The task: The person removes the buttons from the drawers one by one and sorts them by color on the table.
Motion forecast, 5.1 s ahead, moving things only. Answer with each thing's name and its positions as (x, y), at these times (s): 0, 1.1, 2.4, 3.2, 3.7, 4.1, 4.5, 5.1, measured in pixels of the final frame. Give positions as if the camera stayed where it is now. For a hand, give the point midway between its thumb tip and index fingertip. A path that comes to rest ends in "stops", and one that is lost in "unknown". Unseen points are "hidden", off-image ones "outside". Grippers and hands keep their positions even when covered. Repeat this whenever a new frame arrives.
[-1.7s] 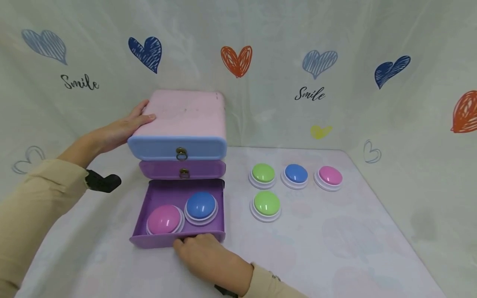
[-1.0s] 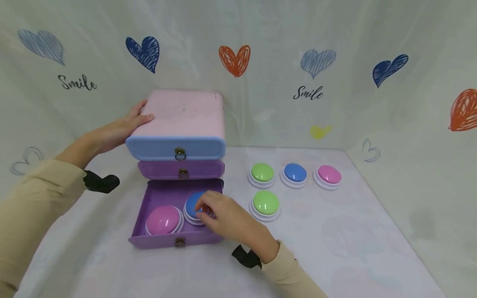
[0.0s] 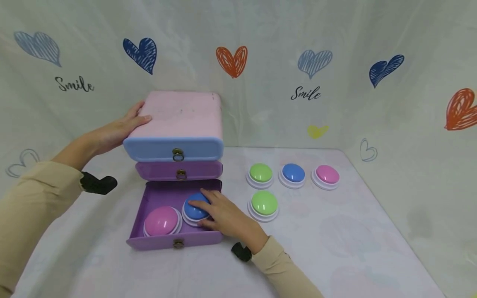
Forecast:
blue button with white base: (198, 209) (199, 204) (229, 201) (280, 191) (298, 194) (299, 200) stops
right hand: (189, 215) (190, 211) (221, 206) (274, 194) (294, 193) (295, 198) (295, 201) (296, 203)

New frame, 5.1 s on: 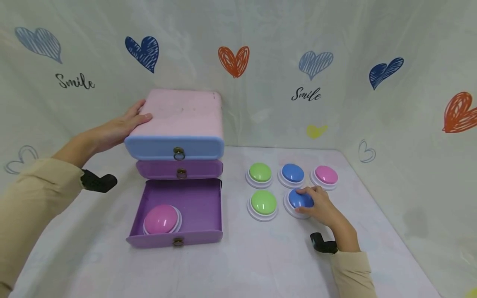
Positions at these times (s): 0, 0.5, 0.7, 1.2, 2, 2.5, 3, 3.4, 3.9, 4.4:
pink button with white base: (162, 221) (162, 221) (162, 221) (162, 221) (162, 221) (162, 222) (162, 222) (164, 220) (175, 213) (195, 203)
right hand: (295, 203) (291, 195) (279, 195) (221, 214) (167, 222) (155, 226) (151, 226) (153, 224) (165, 216) (184, 208)

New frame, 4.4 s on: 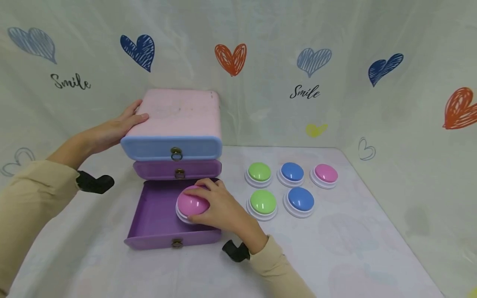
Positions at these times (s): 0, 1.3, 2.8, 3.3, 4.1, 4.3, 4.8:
pink button with white base: (193, 204) (266, 191) (340, 197) (340, 199) stops
right hand: (182, 208) (260, 190) (337, 193) (335, 197) (332, 185) (319, 179) (271, 191)

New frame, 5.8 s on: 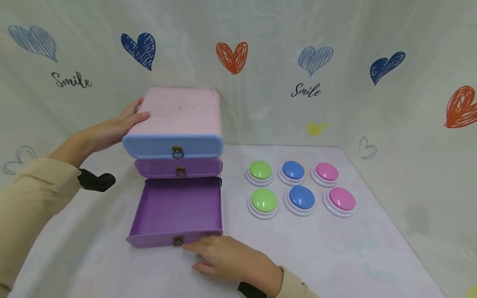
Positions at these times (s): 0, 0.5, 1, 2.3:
purple drawer with ring pull: (179, 212) (179, 212) (179, 212) (182, 198)
right hand: (184, 262) (177, 262) (175, 261) (181, 226)

